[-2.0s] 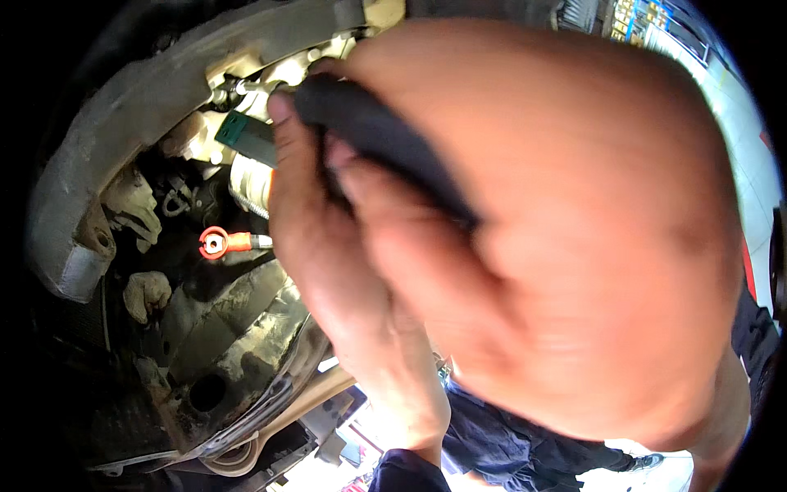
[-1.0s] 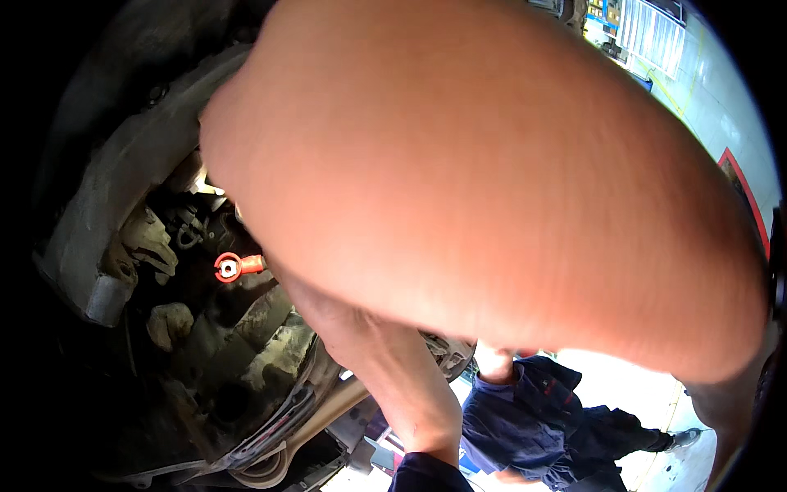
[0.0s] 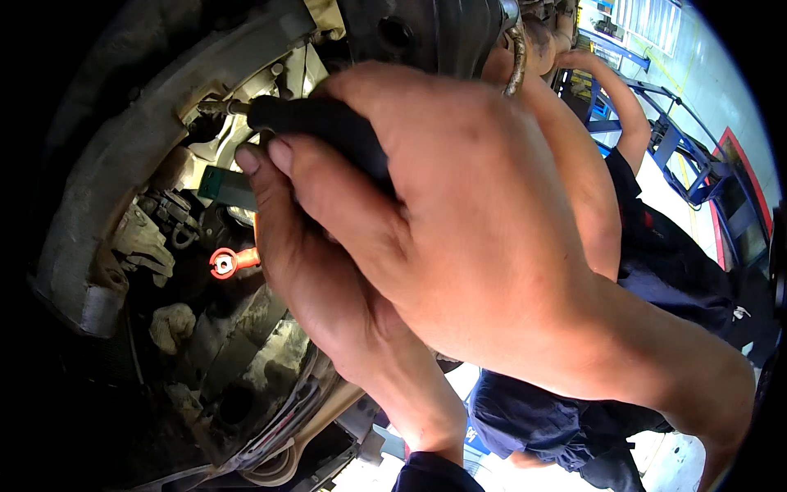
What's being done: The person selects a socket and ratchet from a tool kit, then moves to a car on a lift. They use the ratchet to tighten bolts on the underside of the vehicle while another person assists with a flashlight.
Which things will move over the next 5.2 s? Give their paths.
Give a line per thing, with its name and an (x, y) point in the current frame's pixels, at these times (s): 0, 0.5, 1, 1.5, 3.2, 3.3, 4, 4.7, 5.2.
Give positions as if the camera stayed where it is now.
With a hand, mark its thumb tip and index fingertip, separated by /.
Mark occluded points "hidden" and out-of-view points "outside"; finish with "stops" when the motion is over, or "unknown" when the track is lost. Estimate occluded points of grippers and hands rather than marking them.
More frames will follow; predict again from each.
black-handled ratchet with socket: (289, 117) (271, 118) (281, 92) (272, 96) (219, 166) (221, 168) (228, 144) (211, 140) hidden
green-tipped flashlight: (230, 188) (252, 219) (248, 191) (243, 183) hidden hidden (184, 291) (200, 307) (208, 382)
left hand: (213, 188)/(294, 126) (234, 167)/(316, 113) (246, 189)/(328, 133) (245, 195)/(342, 144) (193, 337)/(266, 403) (194, 341)/(265, 406) (164, 313)/(227, 406) (182, 324)/(252, 403) (198, 389)/(248, 432)
right hand: (345, 222)/(305, 144) (352, 217)/(315, 136) (340, 245)/(305, 172) (324, 253)/(288, 182) (311, 267)/(275, 200) (309, 269)/(273, 203) (290, 251)/(303, 210) (281, 244)/(298, 212) (235, 322)/(241, 297)

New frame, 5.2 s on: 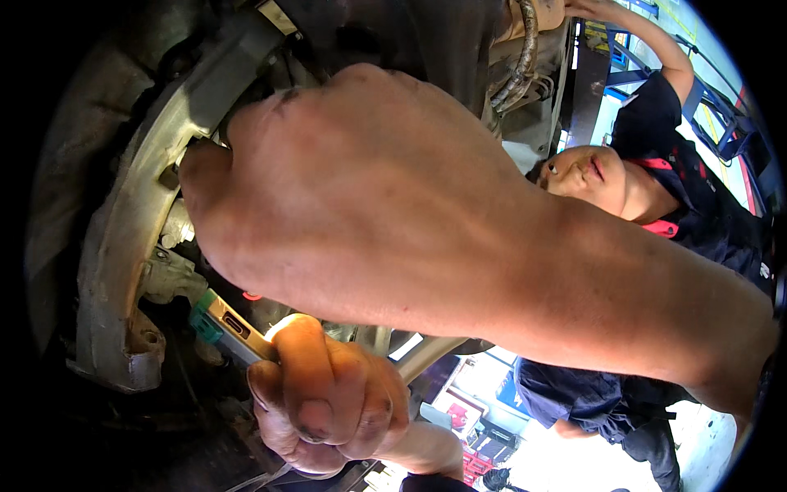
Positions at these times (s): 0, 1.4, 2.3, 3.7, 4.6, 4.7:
black-handled ratchet with socket: hidden hidden (214, 51) (231, 14) (229, 12) (204, 5)
green-tipped flashlight: (234, 332) (211, 228) (211, 209) (211, 172) (214, 70) (209, 45)
left hand: (219, 346)/(299, 408) (214, 258)/(299, 308) (219, 228)/(290, 290) (200, 142)/(237, 102) (213, 46)/(274, 18) (210, 26)/outside
right hand: (276, 250)/(287, 211) (283, 121)/(306, 81) (242, 92)/(262, 54) (260, 16)/outside outside/(243, 7) outside

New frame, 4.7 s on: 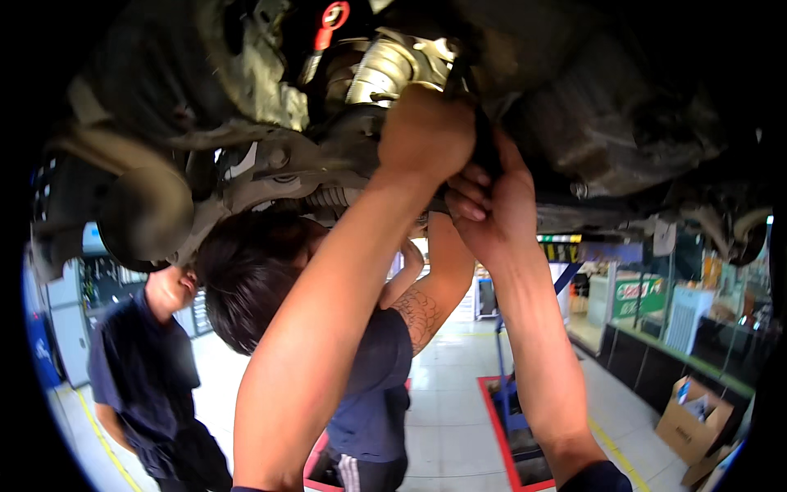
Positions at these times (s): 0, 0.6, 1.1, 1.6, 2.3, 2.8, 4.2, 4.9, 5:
black-handled ratchet with socket: (480, 125) (484, 142) hidden hidden hidden (488, 123) (474, 96) (522, 216) (510, 244)
green-tipped flashlight: (453, 79) (455, 76) (458, 79) (471, 86) (466, 93) hidden (413, 194) (430, 294) (395, 317)
left hand: (464, 99)/(450, 124) (464, 100)/(457, 111) (468, 102)/(460, 120) (483, 100)/(475, 127) (477, 111)/(477, 127) (413, 43)/(456, 70) (437, 191)/(461, 207) (447, 297)/(465, 303) (413, 308)/(439, 315)
right hand: (498, 132)/(477, 148) (495, 122)/(466, 146) (498, 131)/(477, 151) (519, 131)/(490, 150) (508, 129)/(501, 125) (481, 142)/(502, 119) (497, 121)/(491, 138) (531, 302)/(518, 299) (516, 333)/(503, 326)

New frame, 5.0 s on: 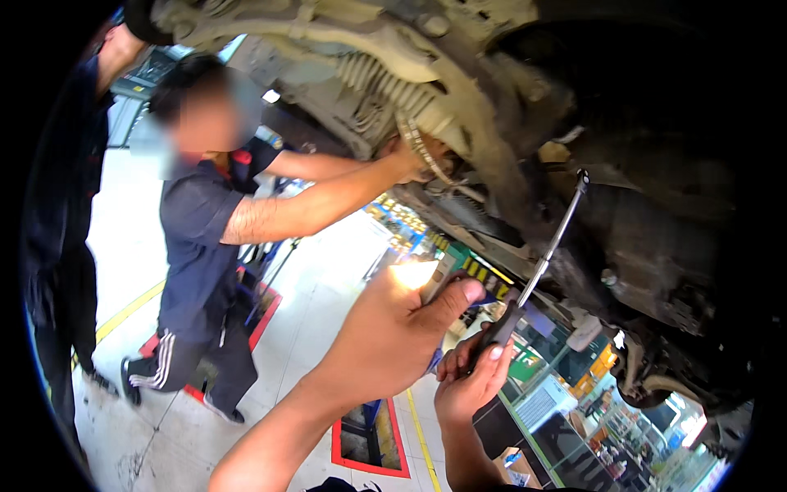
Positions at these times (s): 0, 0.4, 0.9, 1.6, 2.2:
black-handled ratchet with socket: (540, 268) (270, 406) outside hidden hidden
green-tipped flashlight: (440, 276) outside hidden hidden hidden
left hand: (482, 284)/(485, 300) outside unknown
right hand: (501, 344)/(484, 328) (326, 453)/(315, 449) outside unknown

